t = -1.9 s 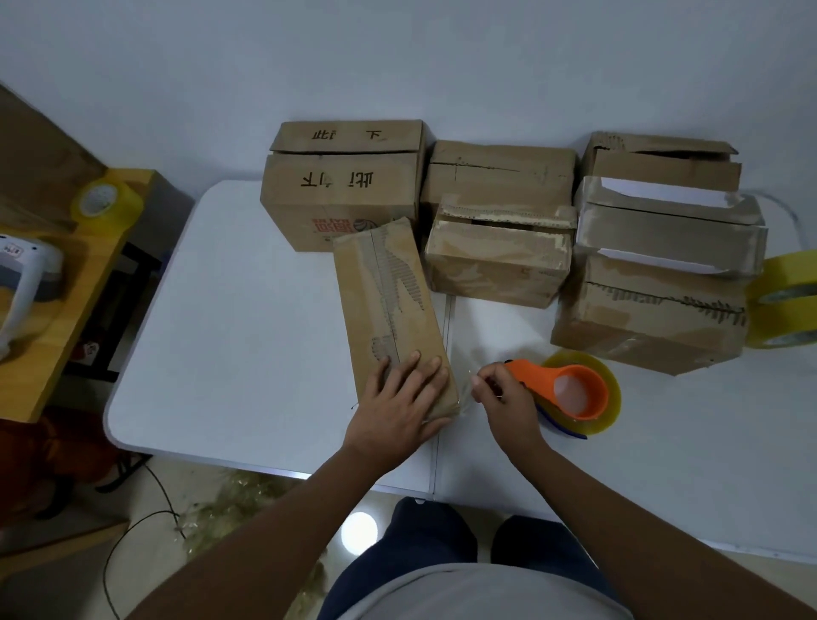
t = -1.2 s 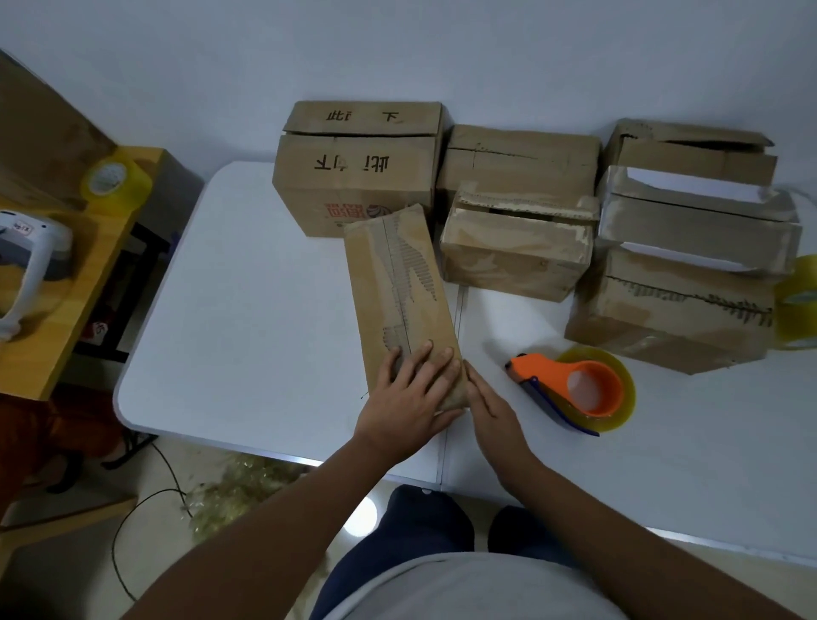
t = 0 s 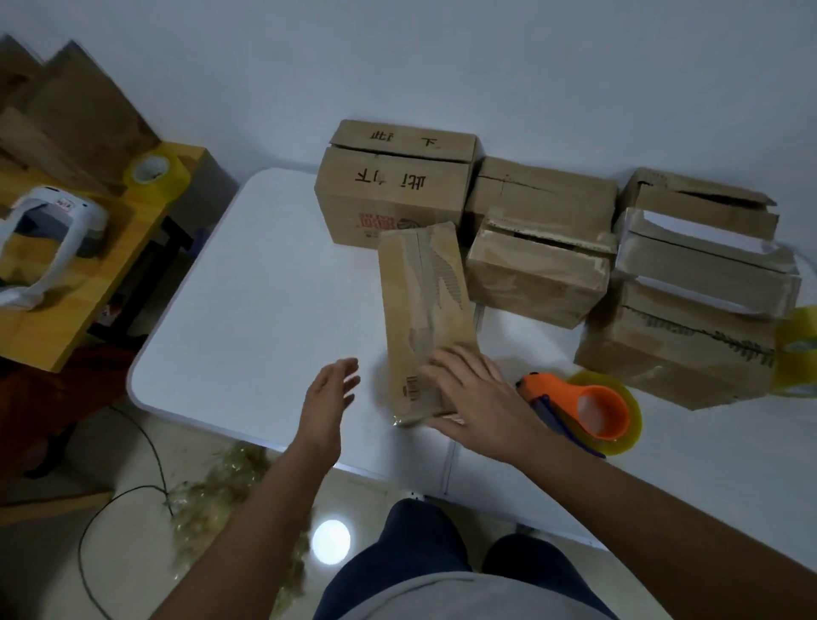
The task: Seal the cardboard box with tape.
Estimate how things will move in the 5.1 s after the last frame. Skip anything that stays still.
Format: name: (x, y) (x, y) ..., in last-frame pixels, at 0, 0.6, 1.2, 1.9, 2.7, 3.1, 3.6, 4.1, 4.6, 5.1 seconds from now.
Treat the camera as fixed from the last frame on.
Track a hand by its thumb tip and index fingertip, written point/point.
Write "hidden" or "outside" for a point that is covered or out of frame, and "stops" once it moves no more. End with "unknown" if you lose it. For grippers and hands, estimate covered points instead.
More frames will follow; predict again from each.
long narrow cardboard box: (429, 321) (429, 321) (429, 321) (429, 321) (429, 321) (420, 336) (372, 366) (358, 378) (386, 342) (404, 317)
left hand: (341, 363)/(359, 360) (361, 422)/(367, 423) (373, 414)/(374, 416) (367, 414)/(384, 408) (402, 433)/(391, 400) (418, 360)/(392, 328) (374, 414)/(384, 340) (397, 397)/(393, 348) (409, 378)/(385, 334) (416, 368)/(408, 317)
right hand: (426, 416)/(421, 365) (397, 430)/(396, 372) (399, 429)/(395, 371) (400, 430)/(396, 371) (416, 445)/(392, 373) (440, 359)/(449, 336) (471, 334)/(483, 313) (450, 368)/(471, 326) (476, 379)/(473, 365) (514, 367)/(524, 350)

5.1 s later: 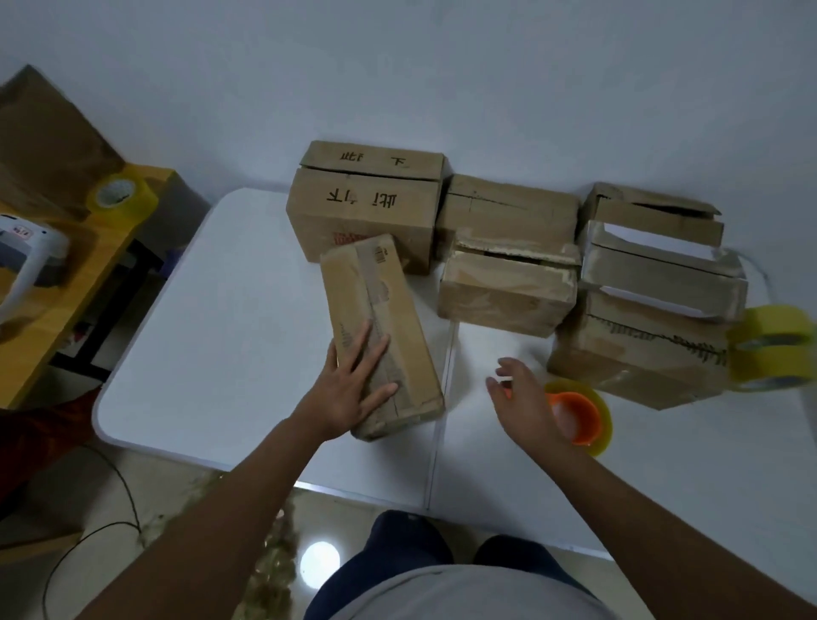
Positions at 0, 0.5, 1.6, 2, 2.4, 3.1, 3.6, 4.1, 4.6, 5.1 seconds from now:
orange and blue tape dispenser: (569, 417) (557, 412) (491, 396) (490, 397) (501, 397) (516, 402) (527, 413) (525, 393) (518, 385) (491, 405)
left hand: (393, 385)/(383, 334) (409, 424)/(412, 376) (439, 359)/(447, 364) (429, 354)/(440, 365) (411, 354)/(418, 363) (359, 377)/(357, 386) (316, 414)/(316, 421) (325, 434)/(325, 441) (344, 418)/(327, 437) (330, 412)/(298, 423)
right hand: (489, 378)/(498, 361) (531, 431)/(552, 416) (499, 372)/(502, 377) (497, 378)/(498, 373) (495, 375)/(503, 372) (489, 376)/(509, 379) (499, 390)/(518, 389) (490, 375)/(519, 371) (482, 368)/(511, 368) (456, 387)/(489, 386)

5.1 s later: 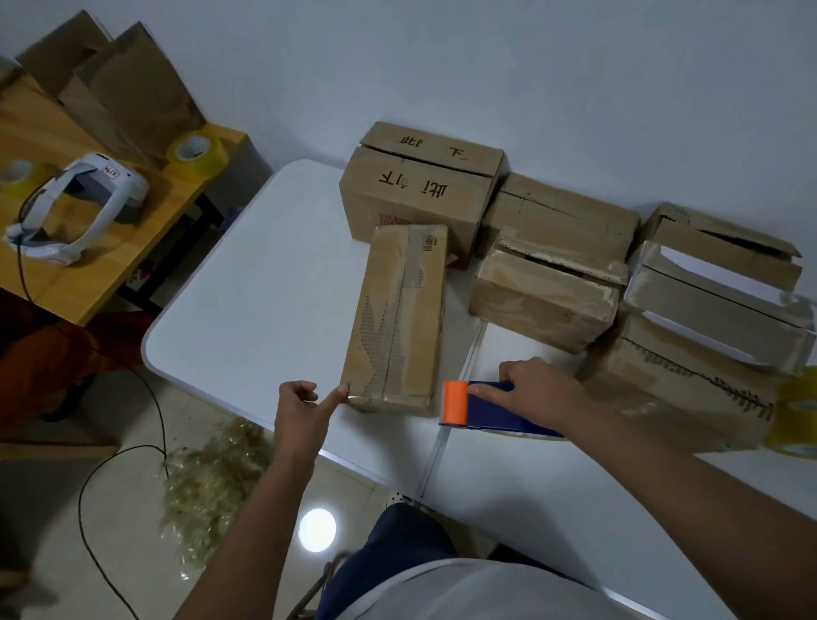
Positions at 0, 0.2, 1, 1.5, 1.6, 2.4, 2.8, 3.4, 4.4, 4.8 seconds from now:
orange and blue tape dispenser: (502, 408) (497, 414) (493, 415) (490, 415) (491, 416) (509, 424) (538, 436) (510, 430) (537, 413) (537, 413)
left hand: (345, 382)/(315, 386) (350, 381)/(321, 384) (304, 378)/(312, 373) (310, 434)/(356, 390) (322, 416)/(362, 389) (438, 378)/(453, 355) (449, 391)/(439, 396) (451, 399)/(441, 406) (450, 400)/(444, 408) (441, 367)/(450, 342)
right hand: (470, 383)/(504, 390) (468, 386)/(502, 394) (465, 389)/(504, 400) (464, 390)/(502, 401) (465, 390)/(501, 401) (490, 400)/(525, 404) (518, 409)/(558, 420) (500, 409)/(526, 407) (461, 412)/(460, 400) (476, 417)/(472, 423)

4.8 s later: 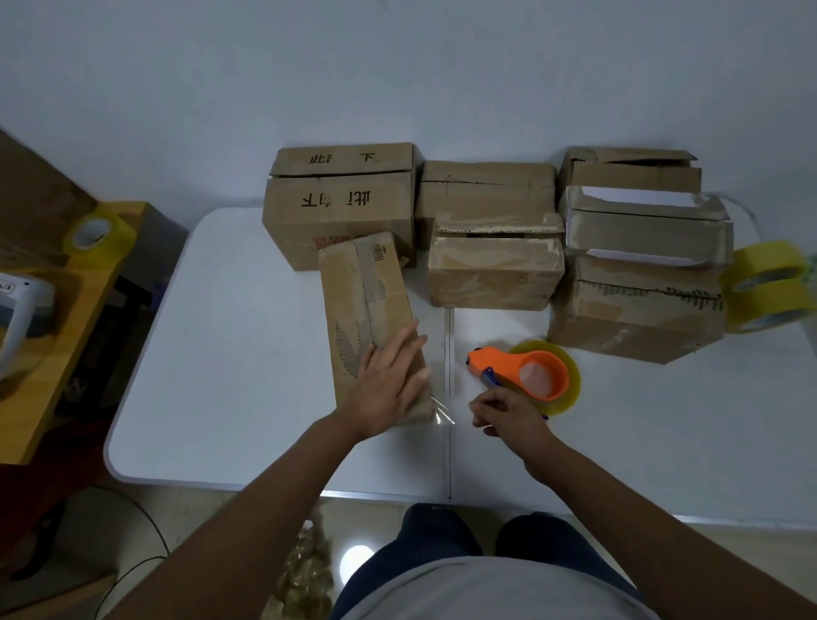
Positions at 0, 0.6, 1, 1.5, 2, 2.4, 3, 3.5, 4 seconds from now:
left hand: (425, 367)/(424, 340) (419, 423)/(415, 370) (433, 416)/(415, 378) (416, 418)/(418, 368) (416, 416)/(416, 369) (415, 414)/(413, 369) (287, 366)/(299, 359) (308, 434)/(325, 435) (315, 433)/(322, 438)
right hand: (474, 403)/(473, 409) (477, 393)/(476, 403) (476, 386)/(474, 393) (437, 374)/(436, 383) (441, 369)/(431, 365) (423, 377)/(424, 358) (402, 392)/(415, 351) (360, 430)/(362, 376) (357, 431)/(363, 377)

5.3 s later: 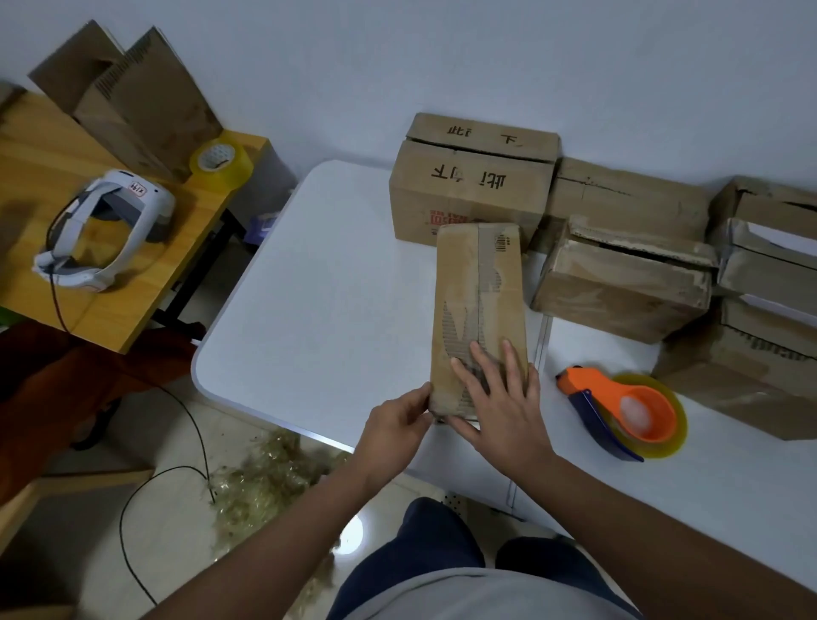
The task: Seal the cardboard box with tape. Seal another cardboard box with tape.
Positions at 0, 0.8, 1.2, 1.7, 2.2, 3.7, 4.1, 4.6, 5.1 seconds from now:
long narrow cardboard box: (479, 321) (479, 321) (401, 322) (312, 263) (305, 234) (308, 206) stops
orange and blue tape dispenser: (625, 412) (625, 412) (625, 412) (625, 412) (625, 412) (625, 412) (625, 412) (625, 403) (615, 349)
cardboard box with black Chinese characters: (474, 182) (474, 182) (474, 182) (474, 182) (474, 182) (440, 275) (466, 320) (464, 321) (468, 337)
left hand: (431, 409)/(436, 379) (441, 395)/(436, 342) (431, 368)/(401, 315) (337, 299)/(336, 253) (329, 270)/(325, 217) (365, 259)/(350, 226) (393, 308)/(378, 280) (404, 307)/(402, 277) (404, 316)/(411, 284)
right hand: (446, 412)/(460, 363) (502, 350)/(520, 316) (446, 339)/(440, 341) (448, 284)/(442, 295) (460, 238)/(463, 226) (520, 280)/(528, 282) (560, 331)/(556, 333) (585, 410)/(624, 407) (626, 357)/(622, 365)

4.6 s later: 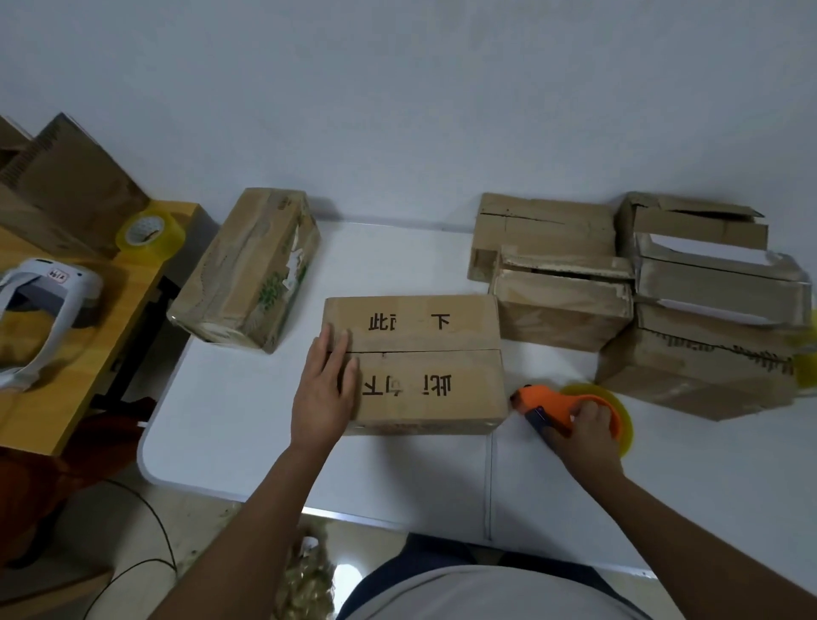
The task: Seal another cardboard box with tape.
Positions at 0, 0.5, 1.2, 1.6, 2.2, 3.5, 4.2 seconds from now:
orange and blue tape dispenser: (573, 415) (551, 371) (483, 358) (483, 364) (492, 357) (493, 362) (517, 368)
cardboard box with black Chinese characters: (412, 363) (418, 378) (418, 373) (457, 395) (492, 397) stops
left hand: (351, 361)/(345, 331) (352, 369)/(355, 336) (353, 352)/(361, 328) (391, 365)/(401, 341) (418, 368)/(428, 347) (425, 331)/(434, 341) (354, 343)/(357, 346)
right hand: (540, 427)/(575, 418) (562, 375)/(561, 382) (490, 315)/(497, 349) (485, 315)/(504, 351) (490, 319)/(507, 343) (477, 330)/(487, 333) (492, 334)/(518, 345)

